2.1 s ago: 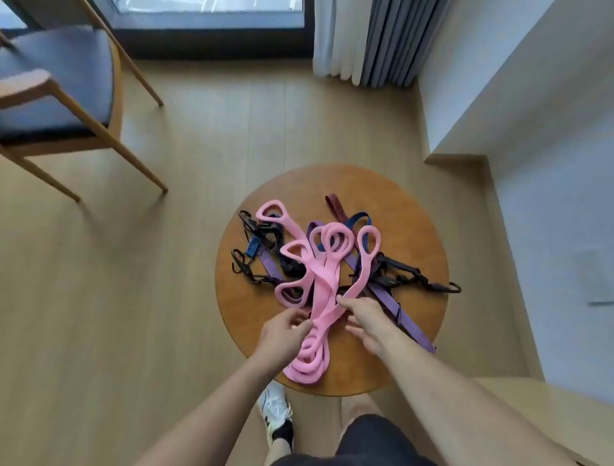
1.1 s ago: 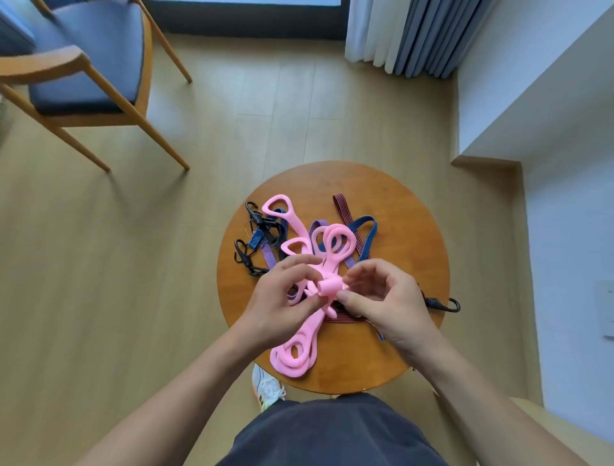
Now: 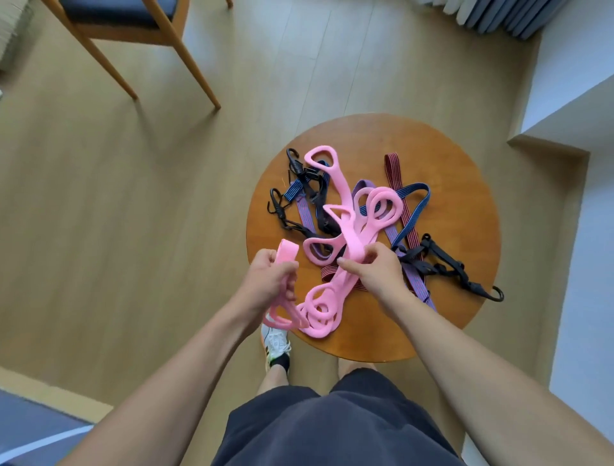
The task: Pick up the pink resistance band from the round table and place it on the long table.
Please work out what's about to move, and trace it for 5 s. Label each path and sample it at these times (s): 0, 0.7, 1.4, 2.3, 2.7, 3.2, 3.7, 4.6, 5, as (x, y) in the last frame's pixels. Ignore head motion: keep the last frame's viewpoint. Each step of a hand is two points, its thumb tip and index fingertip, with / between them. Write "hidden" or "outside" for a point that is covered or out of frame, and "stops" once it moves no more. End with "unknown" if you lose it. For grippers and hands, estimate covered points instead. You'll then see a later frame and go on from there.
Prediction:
pink resistance band: (285, 283) (330, 289) hidden outside outside outside outside outside hidden
pink resistance band: (353, 252) (376, 285) outside outside outside outside outside hidden hidden
left hand: (293, 266)/(284, 261) (370, 276)/(360, 277) outside outside outside outside outside outside/(439, 451) (322, 333)/(313, 310)
right hand: (340, 260)/(357, 260) (391, 257)/(400, 229) outside outside outside outside outside outside (368, 420)/(390, 365)

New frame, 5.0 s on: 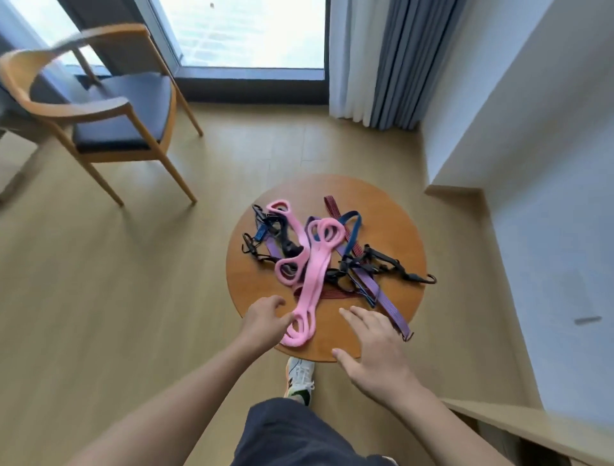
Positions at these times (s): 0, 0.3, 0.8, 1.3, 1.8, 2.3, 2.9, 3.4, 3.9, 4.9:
pink resistance band: (301, 238) (301, 236) (310, 248) (308, 277) (304, 278) (265, 268) (261, 281) (255, 244) (287, 180) (444, 282)
pink resistance band: (316, 274) (316, 274) (316, 274) (316, 274) (316, 274) (315, 273) (315, 275) (311, 262) (331, 174) (520, 289)
left hand: (293, 313)/(284, 302) (313, 253)/(304, 250) (305, 242)/(304, 242) (300, 262)/(301, 247) (307, 275)/(308, 266) (279, 275)/(276, 254) (262, 266)/(262, 259) (259, 228)/(252, 225) (323, 171)/(320, 130) (564, 259)/(553, 247)
right hand: (332, 349)/(342, 308) (307, 291)/(319, 262) (323, 272)/(331, 241) (309, 245)/(311, 254) (303, 250)/(305, 239) (317, 267)/(321, 272) (305, 268)/(320, 271) (309, 238)/(314, 234) (321, 142)/(317, 128) (547, 364)/(555, 357)

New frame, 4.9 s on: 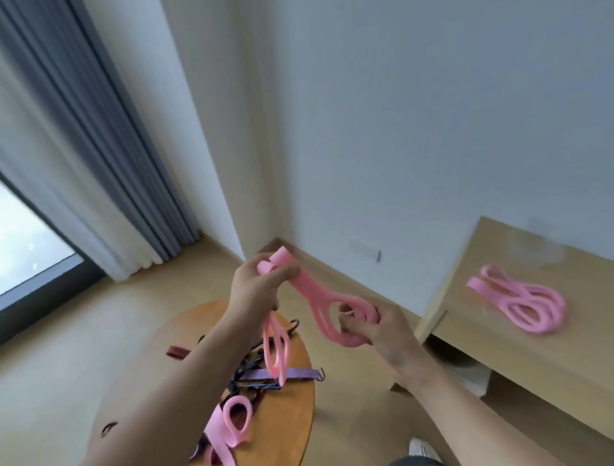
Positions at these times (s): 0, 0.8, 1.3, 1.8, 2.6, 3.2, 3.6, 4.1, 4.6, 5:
pink resistance band: (272, 331) (509, 312) (587, 294) outside outside outside outside hidden hidden hidden
pink resistance band: (312, 290) (522, 312) (501, 297) stops
pink resistance band: (233, 423) (233, 423) (233, 423) (233, 423) (233, 423) (233, 423) (233, 423) (233, 423) (233, 423) (219, 419)
left hand: (295, 269)/(288, 268) (522, 292)/(509, 292) (595, 255)/(576, 266) (605, 259)/(597, 282) outside outside/(599, 302) (601, 335)/(584, 317) (348, 382)/(330, 361) (228, 437)/(208, 436) (242, 430)/(237, 437)
right hand: (339, 320)/(339, 312) (593, 328)/(588, 323) (606, 297)/(595, 303) outside outside outside outside (408, 353)/(392, 326) (262, 406)/(243, 382) (258, 395)/(246, 383)

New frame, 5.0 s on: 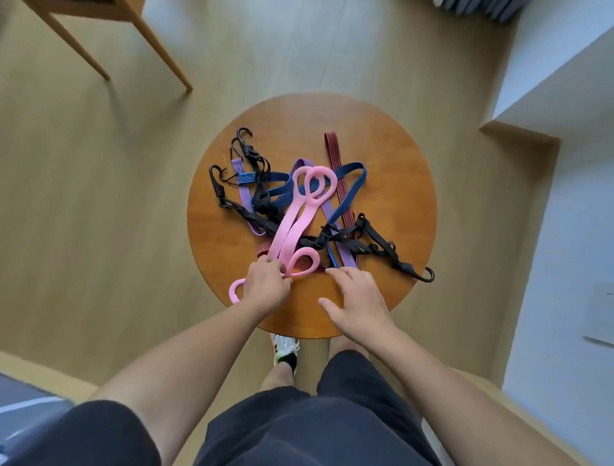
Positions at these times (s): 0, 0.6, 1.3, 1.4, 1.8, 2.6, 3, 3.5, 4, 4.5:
pink resistance band: (292, 240) (291, 205) (248, 269) (229, 259) (199, 290) (154, 259) (103, 249) outside outside outside
pink resistance band: (279, 240) (279, 240) (279, 240) (279, 240) (281, 242) (238, 212) (267, 233) outside outside outside
left hand: (290, 277)/(284, 271) (271, 171)/(285, 183) (243, 255)/(253, 262) (230, 265)/(237, 267) (191, 289)/(200, 276) (150, 254)/(140, 236) (58, 225)/(60, 213) unknown
right hand: (320, 297)/(328, 268) (296, 241)/(295, 237) (257, 279)/(256, 286) (260, 262)/(256, 266) (267, 248)/(276, 251) (232, 221)/(228, 225) (248, 254)/(235, 250) unknown

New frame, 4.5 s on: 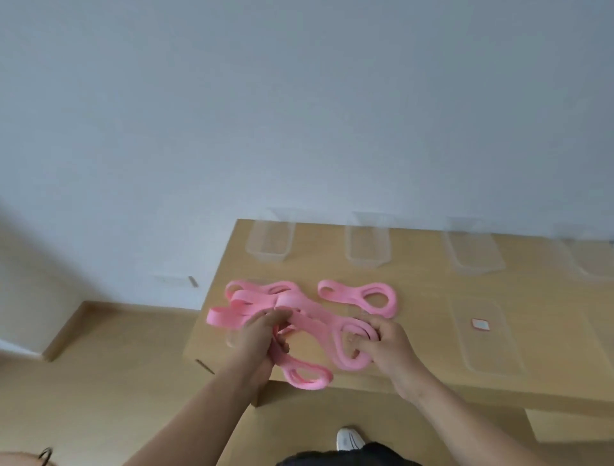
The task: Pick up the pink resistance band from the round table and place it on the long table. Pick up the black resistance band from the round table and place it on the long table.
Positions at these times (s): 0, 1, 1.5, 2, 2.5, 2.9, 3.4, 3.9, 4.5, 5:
pink resistance band: (286, 360) (346, 325) (361, 339) (371, 336) stops
pink resistance band: (321, 324) (363, 315) stops
left hand: (290, 316)/(290, 317) (333, 287)/(334, 285) (332, 329)/(323, 313) (220, 406)/(198, 382) outside outside outside outside outside unknown
right hand: (351, 344)/(344, 327) (376, 335)/(373, 322) (401, 327)/(404, 314) (271, 372)/(254, 333) outside outside outside outside outside outside

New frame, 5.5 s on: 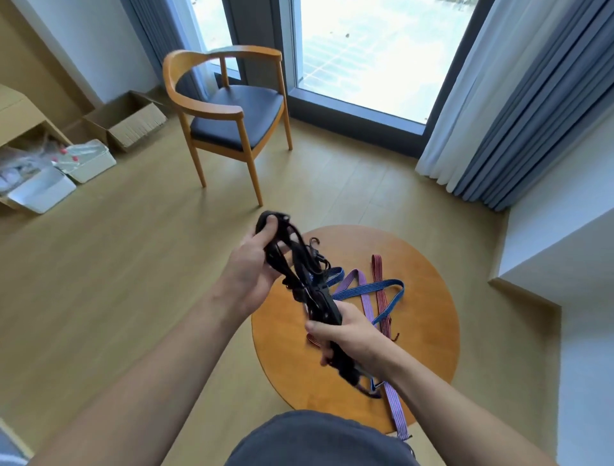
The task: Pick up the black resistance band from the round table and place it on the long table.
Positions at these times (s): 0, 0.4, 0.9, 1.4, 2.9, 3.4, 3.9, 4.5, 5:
black hooked resistance band: (309, 283) (298, 328) (259, 324) (261, 315) outside hidden hidden hidden hidden
black hooked resistance band: (319, 258) (319, 258) (329, 281) (339, 261) hidden hidden hidden hidden hidden
left hand: (276, 217)/(286, 221) (316, 296)/(317, 303) (281, 294)/(277, 302) (284, 287)/(278, 295) outside unknown
right hand: (305, 326)/(315, 326) (290, 361)/(300, 353) (327, 310)/(338, 303) (341, 288)/(344, 289) outside unknown

